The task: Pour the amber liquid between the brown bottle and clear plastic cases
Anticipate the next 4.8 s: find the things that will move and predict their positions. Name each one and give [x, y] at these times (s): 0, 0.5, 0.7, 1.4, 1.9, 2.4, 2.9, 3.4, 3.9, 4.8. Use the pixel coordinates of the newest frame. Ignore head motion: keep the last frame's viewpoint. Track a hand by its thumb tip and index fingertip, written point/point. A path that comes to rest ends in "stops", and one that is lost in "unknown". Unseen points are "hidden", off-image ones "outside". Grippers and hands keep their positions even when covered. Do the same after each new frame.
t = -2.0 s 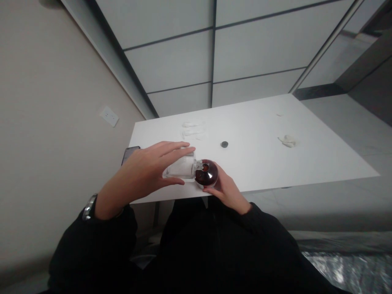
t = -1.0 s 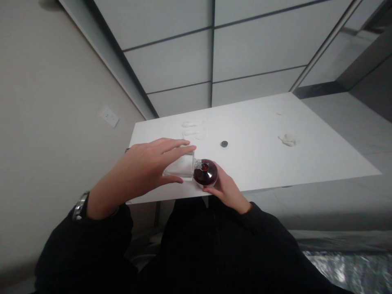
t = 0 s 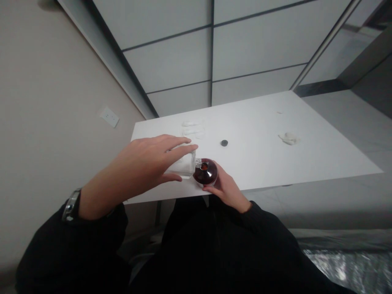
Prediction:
brown bottle: [206, 172] [206, 173] [207, 173] [207, 173] [208, 173] [208, 173] [208, 173] [208, 175] [210, 176] [210, 180]
clear square container: [183, 164] [186, 165] [186, 164] [191, 165] [192, 164] [193, 165] [196, 163] [199, 164] [203, 164] [210, 165]
left hand: [186, 173]/[194, 149] [181, 172]/[197, 150] [180, 172]/[197, 150] [185, 172]/[202, 152] [182, 170]/[202, 152] [186, 172]/[200, 156] [187, 171]/[204, 158] [191, 176]/[205, 163] [197, 175]/[208, 164] [206, 173]/[219, 160]

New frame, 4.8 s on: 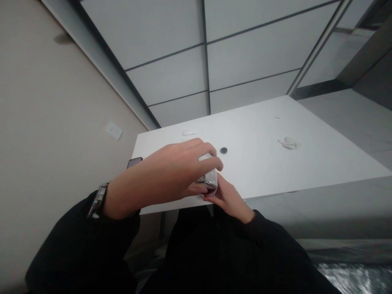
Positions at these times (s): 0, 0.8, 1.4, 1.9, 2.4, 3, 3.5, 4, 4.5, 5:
clear square container: [207, 176] [196, 173] [198, 172] [202, 171] [207, 176] [213, 178] [214, 178] [216, 178] [215, 178] [185, 172]
left hand: [204, 184]/[215, 171] [192, 187]/[203, 172] [194, 186]/[198, 171] [200, 186]/[204, 174] [206, 188]/[214, 170] [210, 184]/[222, 170] [212, 183]/[223, 169] [213, 179]/[227, 168] [212, 180]/[226, 167] [190, 183]/[192, 163]

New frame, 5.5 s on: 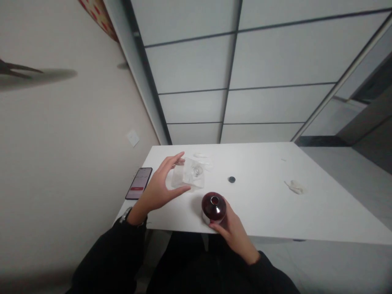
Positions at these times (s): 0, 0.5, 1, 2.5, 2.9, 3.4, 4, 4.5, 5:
brown bottle: [214, 208] [215, 209] [216, 211] hidden [216, 218] [228, 214] [248, 213] [244, 209] [241, 205]
clear square container: [191, 172] [202, 177] [201, 181] [205, 181] [205, 181] [207, 188] [211, 206] stops
left hand: [192, 186]/[186, 156] [202, 186]/[200, 168] [200, 194]/[200, 169] [198, 190]/[195, 161] [197, 190]/[196, 166] [202, 194]/[206, 175] [209, 221]/[203, 195] [209, 218]/[203, 196] [209, 218]/[204, 196]

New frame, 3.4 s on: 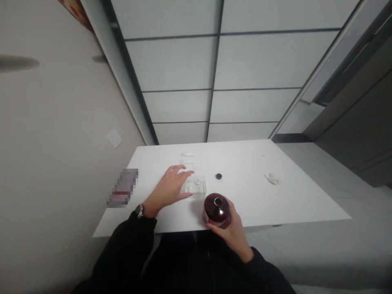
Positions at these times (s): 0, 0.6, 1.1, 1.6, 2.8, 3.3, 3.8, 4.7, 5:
brown bottle: [216, 210] [234, 207] [230, 203] [228, 200] [225, 196] stops
clear square container: [196, 187] [200, 204] stops
left hand: [191, 193]/[194, 174] [199, 219]/[192, 194] stops
right hand: [207, 221]/[217, 197] [224, 216]/[234, 194] [226, 213]/[235, 192] [227, 210]/[229, 190] [228, 202]/[222, 185] [231, 201]/[222, 184] [233, 200]/[221, 184] [232, 199]/[223, 185] [233, 199]/[224, 186]

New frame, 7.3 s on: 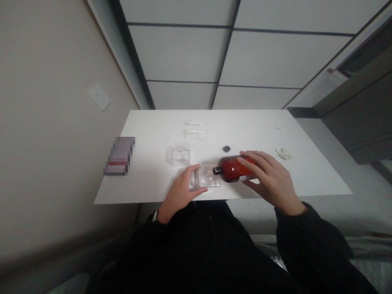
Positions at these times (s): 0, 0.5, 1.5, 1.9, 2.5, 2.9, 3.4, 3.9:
brown bottle: [236, 168] [236, 168] [240, 167] [240, 166] stops

